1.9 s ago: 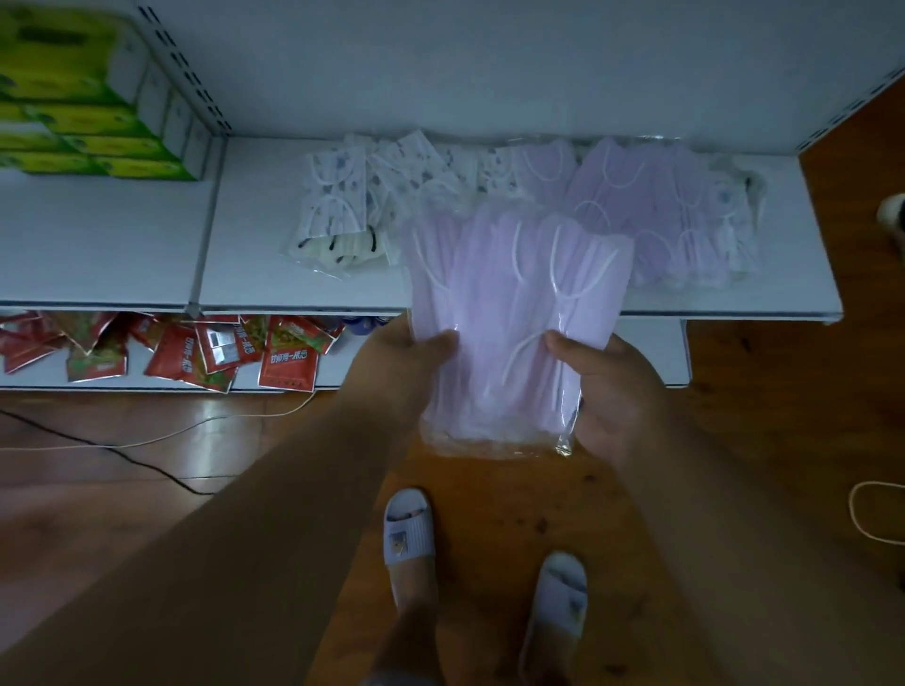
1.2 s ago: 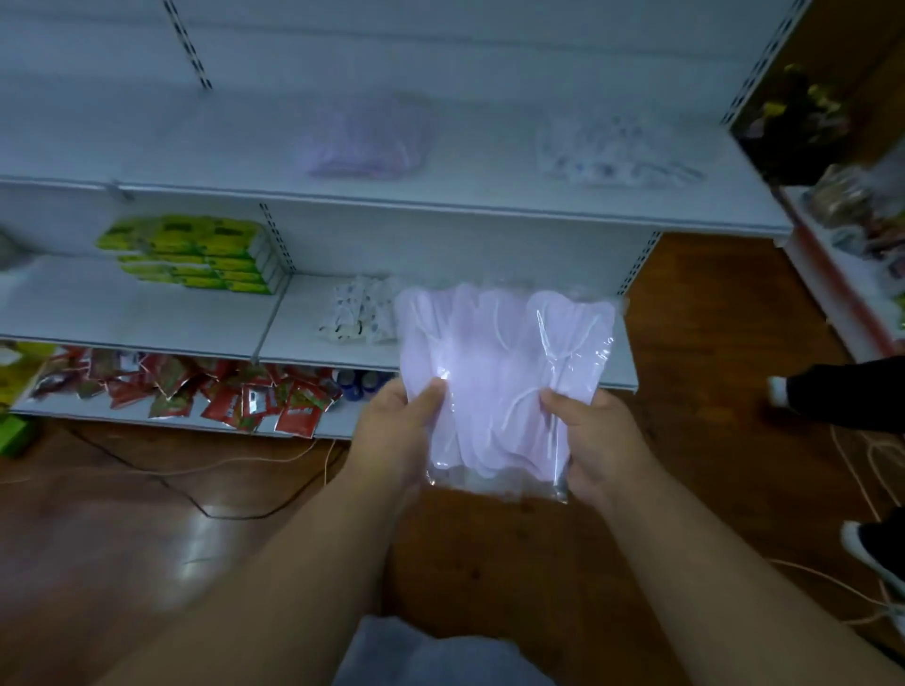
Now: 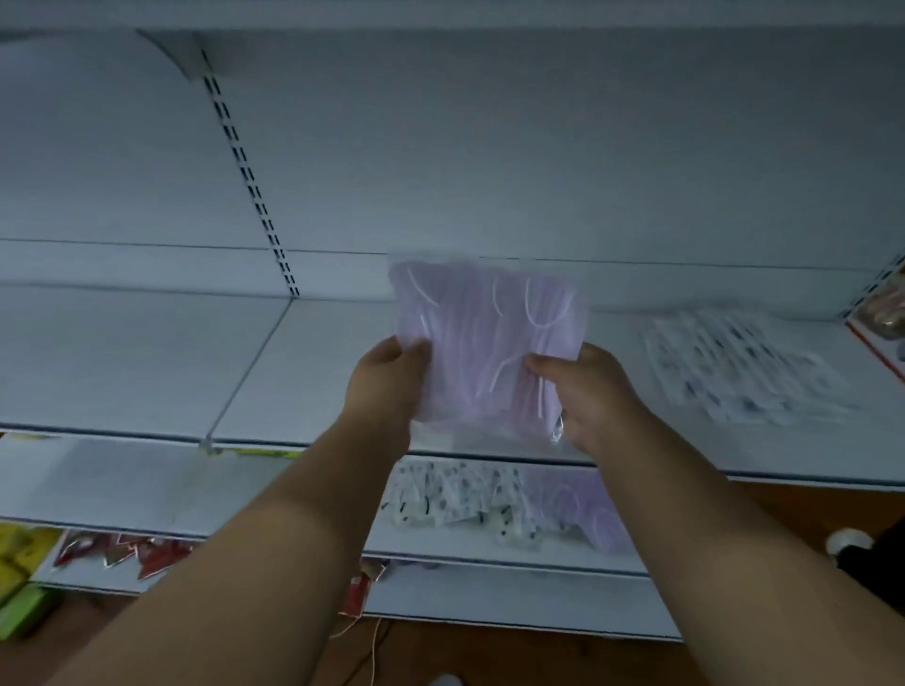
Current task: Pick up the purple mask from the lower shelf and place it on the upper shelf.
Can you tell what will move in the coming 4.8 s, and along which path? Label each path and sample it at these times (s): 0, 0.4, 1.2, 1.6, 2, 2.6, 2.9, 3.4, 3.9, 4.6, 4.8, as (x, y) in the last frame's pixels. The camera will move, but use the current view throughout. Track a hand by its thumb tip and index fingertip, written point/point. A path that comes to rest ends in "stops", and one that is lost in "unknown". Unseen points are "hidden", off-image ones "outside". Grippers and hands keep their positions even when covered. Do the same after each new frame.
first bunch of purple masks: (485, 351) (471, 357) (485, 387) (485, 387) hidden hidden hidden hidden hidden hidden hidden
second bunch of purple masks: (573, 504) (573, 504) (573, 504) (573, 504) (573, 504) (573, 504) (626, 513) (631, 518) (628, 521) (570, 532) (571, 531)
left hand: (424, 345)/(435, 351) (432, 358)/(411, 345) (670, 650)/(664, 613) (609, 626)/(617, 604) (607, 589)/(612, 571) (626, 545)/(623, 550) (623, 539)/(624, 545) (627, 560)/(622, 565) (627, 544)/(615, 539) (580, 548)/(571, 542) (579, 540)/(573, 540)
right hand: (523, 365)/(524, 353) (510, 352)/(537, 343) (719, 580)/(751, 607) (673, 594)/(691, 607) (632, 556)/(634, 536) (650, 537)/(653, 520) (641, 547)/(643, 532) (648, 549)/(649, 547) (645, 549)/(649, 552) (627, 537)/(628, 539) (624, 528)/(625, 533)

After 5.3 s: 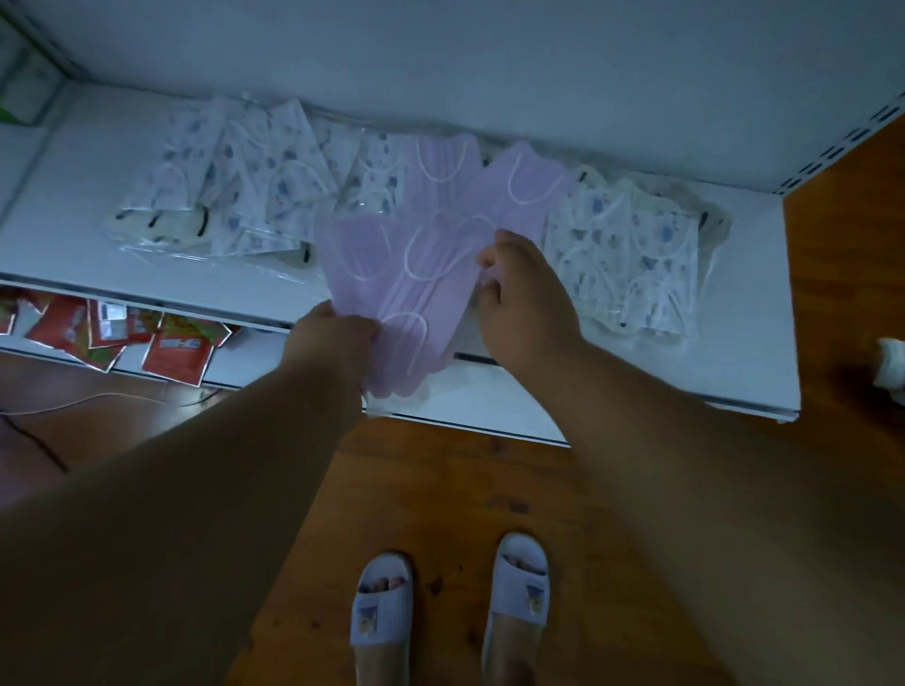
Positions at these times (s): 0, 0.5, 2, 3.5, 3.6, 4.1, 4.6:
second bunch of purple masks: (403, 294) (344, 285) (398, 443) hidden hidden hidden hidden
left hand: (385, 326)/(382, 315) (321, 313)/(323, 302) (292, 510)/(315, 497) unknown
right hand: (493, 279)/(486, 259) (474, 262)/(470, 258) (414, 476)/(406, 455) unknown

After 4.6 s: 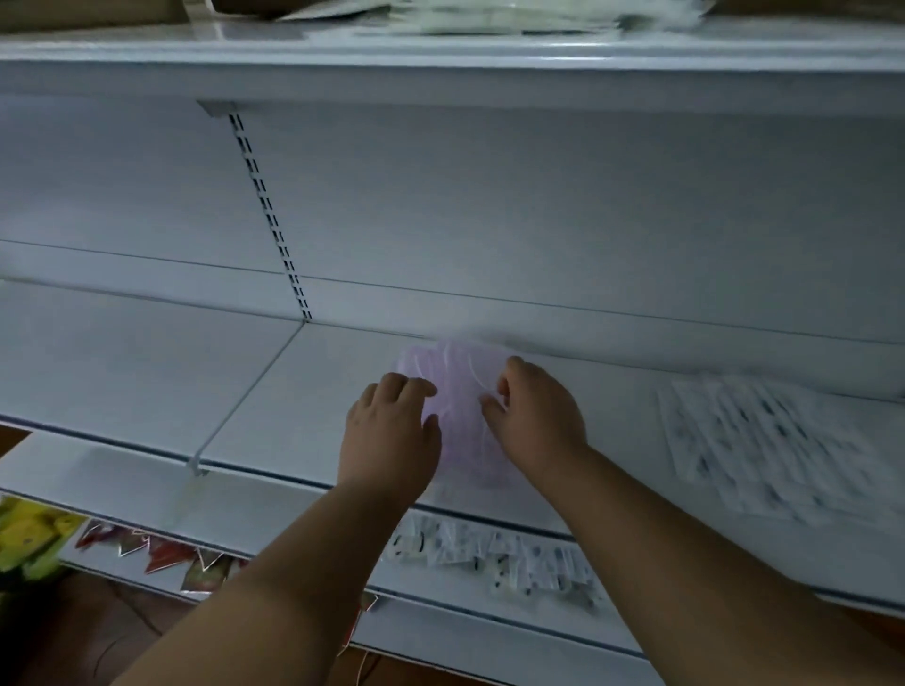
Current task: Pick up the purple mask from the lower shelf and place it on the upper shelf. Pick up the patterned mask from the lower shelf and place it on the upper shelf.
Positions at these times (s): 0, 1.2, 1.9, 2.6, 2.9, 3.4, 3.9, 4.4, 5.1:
first bunch of patterned masks: (445, 540) (445, 540) (405, 537) (385, 574) (378, 578) (392, 573) (405, 578) stops
left hand: (432, 419)/(431, 388) (367, 638)/(378, 616) (383, 577)/(387, 582) (384, 582)/(381, 584) (371, 593)/(370, 582) (393, 569)/(385, 581) (397, 590)/(401, 576) (402, 589)/(403, 572) (402, 585)/(402, 581)
right hand: (484, 391)/(504, 390) (401, 585)/(402, 567) (412, 562)/(415, 559) (406, 570)/(407, 572) (424, 550)/(417, 535) (416, 581)/(415, 582) (462, 551)/(461, 536) (443, 557)/(444, 540) (421, 574)/(417, 580)

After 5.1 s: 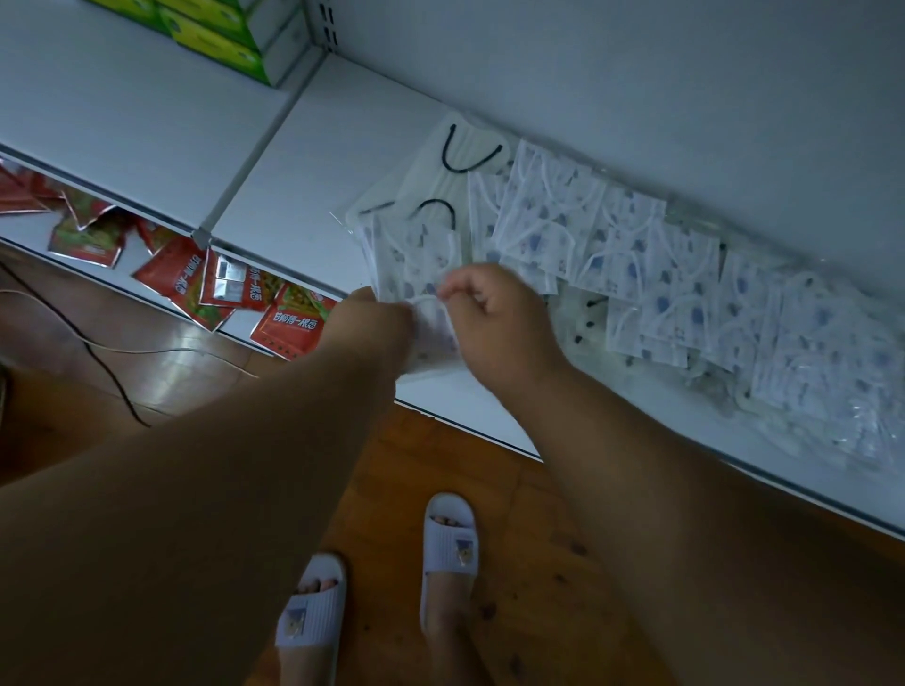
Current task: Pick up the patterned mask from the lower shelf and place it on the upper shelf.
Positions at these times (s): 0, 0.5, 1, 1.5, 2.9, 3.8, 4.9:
first bunch of patterned masks: (421, 290) (419, 294) (419, 294) (425, 298) (500, 291) (545, 424) hidden
left hand: (407, 303)/(406, 297) (392, 295)/(389, 297) (398, 301)/(389, 295) (412, 307)/(399, 305) (486, 302)/(469, 304) (511, 415)/(513, 413) unknown
right hand: (453, 289)/(441, 298) (502, 275)/(503, 281) (505, 275)/(517, 251) (516, 266)/(527, 266) (581, 303)/(594, 270) (554, 428)/(547, 402) unknown

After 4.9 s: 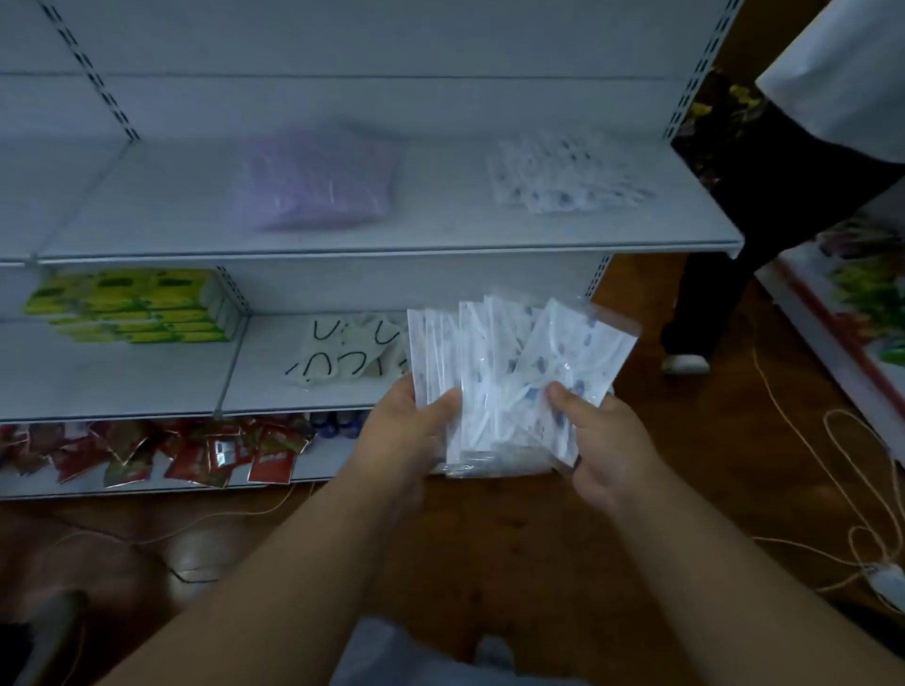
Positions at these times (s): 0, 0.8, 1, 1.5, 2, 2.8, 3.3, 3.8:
first bunch of patterned masks: (509, 382) (604, 170) (620, 114) (597, 143) (593, 123) hidden hidden hidden
second bunch of patterned masks: (496, 350) (496, 350) (496, 350) (496, 350) (496, 350) (496, 350) (496, 350) (423, 374)
left hand: (457, 394)/(456, 376) (540, 187)/(548, 184) (554, 136)/(560, 134) (540, 168)/(512, 128) (502, 196)/(513, 164) (389, 393)/(393, 372) (413, 405)/(416, 390) (403, 371)/(406, 381)
right hand: (543, 388)/(537, 378) (629, 196)/(625, 178) (655, 125)/(661, 111) (619, 156)/(655, 141) (566, 139)/(582, 134) (421, 366)/(426, 365) (430, 371)/(430, 349) (413, 378)/(410, 384)

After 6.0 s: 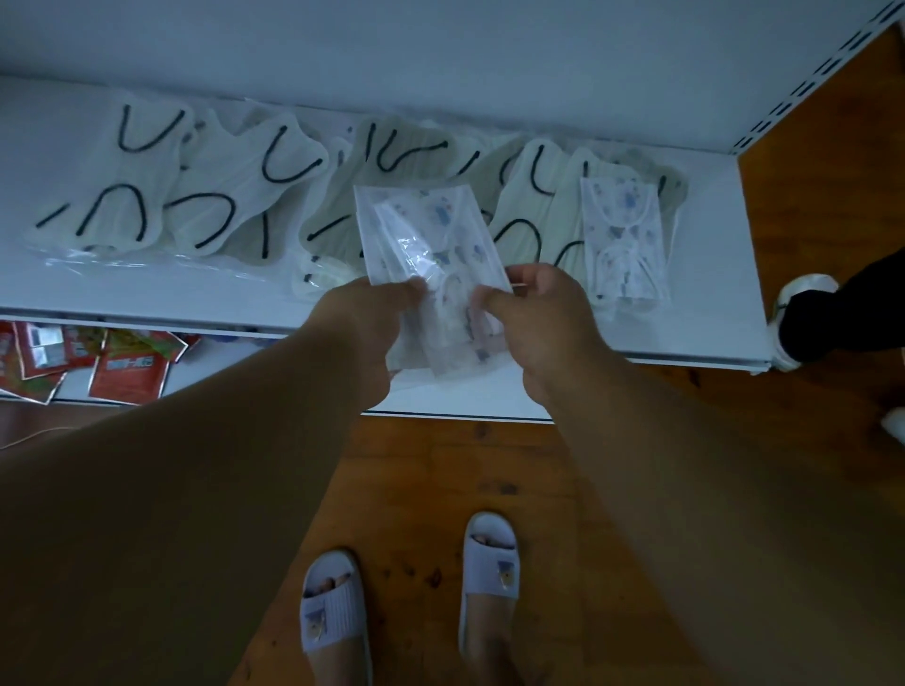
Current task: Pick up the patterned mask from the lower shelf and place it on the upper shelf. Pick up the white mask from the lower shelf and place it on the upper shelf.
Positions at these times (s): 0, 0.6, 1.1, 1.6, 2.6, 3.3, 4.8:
second bunch of patterned masks: (436, 280) (497, 278) (491, 284) (532, 323) hidden hidden hidden
left hand: (434, 275)/(418, 283) (499, 270)/(483, 278) (482, 285)/(475, 284) (534, 338)/(519, 324) unknown
right hand: (475, 286)/(489, 281) (545, 290)/(569, 311) (607, 294)/(598, 274) (579, 334)/(598, 329) unknown

